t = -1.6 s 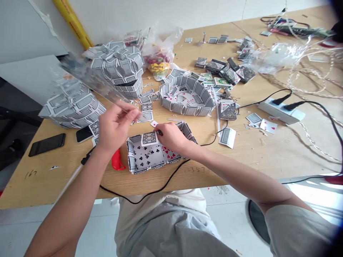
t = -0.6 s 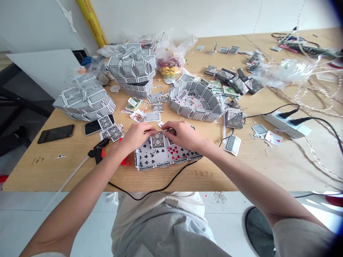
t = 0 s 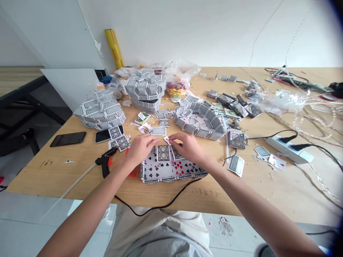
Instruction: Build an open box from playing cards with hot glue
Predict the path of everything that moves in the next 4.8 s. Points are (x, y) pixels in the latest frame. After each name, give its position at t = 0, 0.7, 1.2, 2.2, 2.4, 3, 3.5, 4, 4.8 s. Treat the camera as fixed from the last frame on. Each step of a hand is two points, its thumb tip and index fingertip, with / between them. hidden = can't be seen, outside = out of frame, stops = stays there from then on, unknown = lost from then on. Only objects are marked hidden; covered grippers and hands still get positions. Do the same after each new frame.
black hot glue gun: (106, 160) (106, 160) (106, 160) (106, 160) (106, 159) (102, 168) (138, 190) (141, 189) (142, 188)
folded queen playing card: (145, 128) (147, 126) (137, 123) (169, 206) (167, 212) (171, 203) (176, 197) (178, 189) (178, 189)
left hand: (156, 139)/(157, 142) (148, 131)/(148, 136) (140, 126)/(139, 127) (103, 173)/(96, 182) (110, 168)/(101, 176) (107, 183)/(104, 176) (137, 197)/(139, 199) (140, 197)/(142, 201) (143, 194)/(143, 202)
right hand: (171, 140)/(168, 141) (208, 158)/(204, 153) (205, 162)/(202, 157) (166, 232)/(170, 193) (165, 233)/(170, 199) (169, 227)/(173, 192) (172, 223)/(179, 183) (176, 212)/(177, 176) (176, 211)/(178, 175)

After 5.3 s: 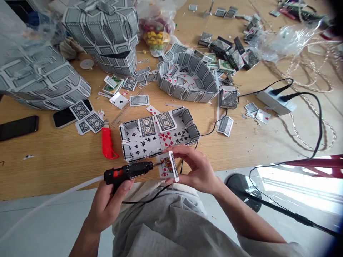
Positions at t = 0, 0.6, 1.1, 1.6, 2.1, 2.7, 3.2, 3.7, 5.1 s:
black hot glue gun: (126, 173) (128, 178) (69, 162) (77, 155) stops
folded queen playing card: (168, 166) (169, 164) (173, 160) (169, 156) (151, 148) (153, 144) stops
left hand: (128, 179)/(132, 183) (131, 182)/(134, 185) (72, 166)/(84, 175) (77, 158)/(76, 173) (152, 159)/(143, 163) (150, 143)/(142, 153) (152, 144)/(142, 153) (150, 149)/(142, 152) (150, 167)/(152, 154)
right hand: (168, 188)/(168, 152) (168, 184)/(170, 151) (170, 180)/(174, 147) (167, 178)/(174, 145) (149, 167)/(156, 153) (174, 151)/(168, 150) (166, 153)/(166, 153) (161, 151)/(163, 153) (166, 158)/(157, 154)

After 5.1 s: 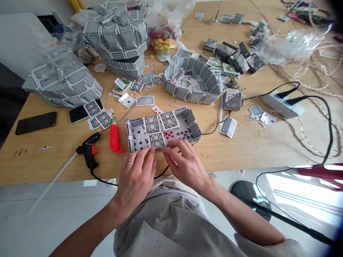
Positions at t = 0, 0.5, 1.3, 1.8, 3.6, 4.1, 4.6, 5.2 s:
black hot glue gun: (88, 149) (88, 149) (83, 147) (65, 159) (135, 161) (132, 161) (119, 161) (80, 150)
folded ace of clubs card: (127, 101) (127, 101) (127, 101) (126, 101) (164, 139) (163, 139) (164, 140) (178, 135)
left hand: (152, 161)/(155, 149) (94, 155)/(92, 161) (88, 152)/(88, 162) (80, 164)/(80, 160) (141, 166)/(143, 167) (137, 165)/(138, 170) (125, 163)/(127, 163) (85, 150)/(86, 165)
right hand: (168, 154)/(159, 150) (171, 152)/(163, 146) (159, 106)/(156, 106) (135, 104)/(131, 106) (168, 141)/(167, 145) (168, 141)/(168, 145) (171, 141)/(169, 144) (181, 140)/(188, 141)

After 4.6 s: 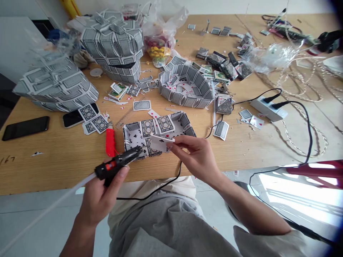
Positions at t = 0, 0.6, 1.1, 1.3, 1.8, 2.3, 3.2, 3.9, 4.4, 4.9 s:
black hot glue gun: (116, 166) (74, 155) (79, 154) stops
folded ace of clubs card: (161, 143) (175, 138) (187, 135) (174, 139) (174, 138) (174, 135) (173, 138) stops
left hand: (122, 167)/(124, 168) (79, 155)/(81, 171) (108, 153)/(104, 157) (167, 148)/(161, 143) (175, 134)/(172, 132) (173, 142)/(173, 124) (175, 146)/(176, 130) (172, 146)/(175, 131) (172, 145)/(175, 132) (173, 145)/(173, 145)
right hand: (168, 145)/(166, 148) (178, 143)/(184, 145) (190, 144)/(195, 145) (181, 150)/(176, 154) (186, 138)/(188, 137) (180, 142)/(183, 139) (180, 143)/(182, 142) (181, 142)/(181, 143) (180, 143)/(180, 143) (182, 144)/(180, 146)

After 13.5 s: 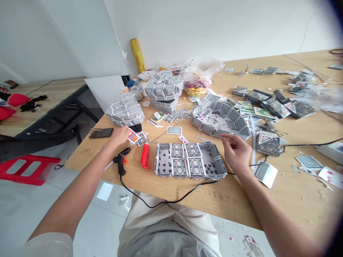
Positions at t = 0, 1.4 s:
card with red and blue printed face: (133, 136) (195, 187)
left hand: (128, 129)/(130, 133) (107, 144)/(107, 141)
right hand: (222, 138)/(219, 137) (195, 188)/(198, 201)

